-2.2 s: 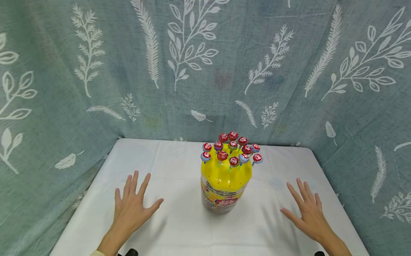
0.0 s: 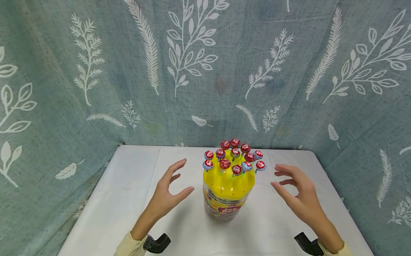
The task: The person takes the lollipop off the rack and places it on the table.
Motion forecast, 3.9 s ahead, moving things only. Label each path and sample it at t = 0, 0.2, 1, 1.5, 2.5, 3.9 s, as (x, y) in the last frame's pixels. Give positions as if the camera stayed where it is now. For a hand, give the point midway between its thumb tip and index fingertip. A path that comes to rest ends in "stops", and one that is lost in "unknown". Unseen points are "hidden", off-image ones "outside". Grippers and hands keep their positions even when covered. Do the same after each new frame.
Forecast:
blue-wrapped lollipop: (260, 166) (260, 166) (258, 165) (264, 159) (265, 151) (255, 164)
left hand: (182, 174) (187, 172) (204, 169) stops
right hand: (265, 176) (260, 172) (248, 165) (254, 159) (255, 152) (243, 164)

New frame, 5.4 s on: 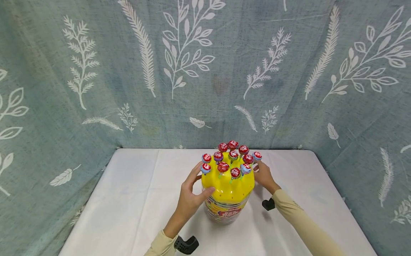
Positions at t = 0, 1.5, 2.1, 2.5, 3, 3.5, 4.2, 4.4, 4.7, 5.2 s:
blue-wrapped lollipop: (257, 156) (257, 156) (257, 156) (256, 158) (255, 156) (264, 149) (268, 150) stops
right hand: (243, 167) (250, 156) (251, 158) (247, 159) (246, 158) (255, 151) (259, 152) stops

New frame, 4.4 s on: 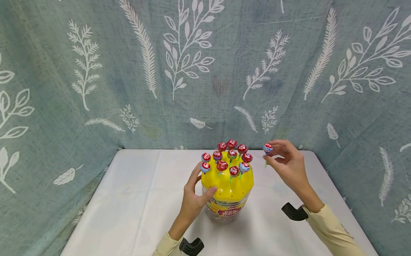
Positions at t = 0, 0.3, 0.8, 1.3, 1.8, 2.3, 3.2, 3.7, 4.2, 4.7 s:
blue-wrapped lollipop: (268, 149) (268, 151) (268, 152) (266, 155) (262, 159) (259, 163) (256, 168) stops
right hand: (258, 151) (260, 152) (259, 153) (257, 156) (253, 159) (251, 163) (249, 168) (250, 169) (252, 167) (252, 164)

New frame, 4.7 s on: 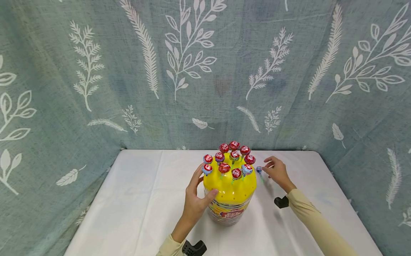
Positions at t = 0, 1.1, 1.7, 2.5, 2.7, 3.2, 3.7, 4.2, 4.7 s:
blue-wrapped lollipop: (247, 169) (247, 169) (247, 169) (247, 169) (247, 170) (246, 170) (248, 169) (255, 164) (265, 159)
right hand: (255, 164) (255, 157) (255, 161) (243, 170) (239, 171) (238, 170) (239, 170) (246, 165) (256, 161)

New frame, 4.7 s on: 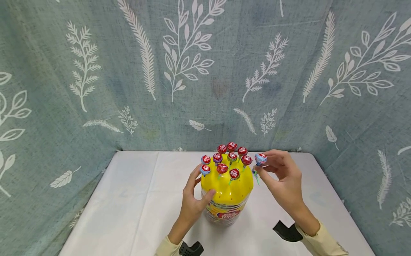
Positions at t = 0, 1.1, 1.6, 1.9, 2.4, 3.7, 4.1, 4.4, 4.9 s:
blue-wrapped lollipop: (261, 160) (267, 156) (271, 157) (270, 159) (268, 161) (265, 172) stops
right hand: (252, 162) (260, 159) (262, 160) (261, 161) (260, 163) (259, 173) (257, 174) (259, 173) (263, 165)

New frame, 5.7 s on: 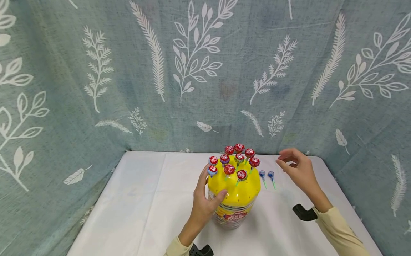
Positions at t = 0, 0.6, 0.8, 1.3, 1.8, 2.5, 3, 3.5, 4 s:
red-wrapped lollipop: (254, 162) (254, 162) (254, 162) (253, 163) (253, 162) (256, 160) (266, 157) (273, 158) (280, 161)
right hand: (269, 157) (262, 160) (260, 161) (247, 165) (244, 164) (248, 162) (258, 159) (264, 161) (271, 163)

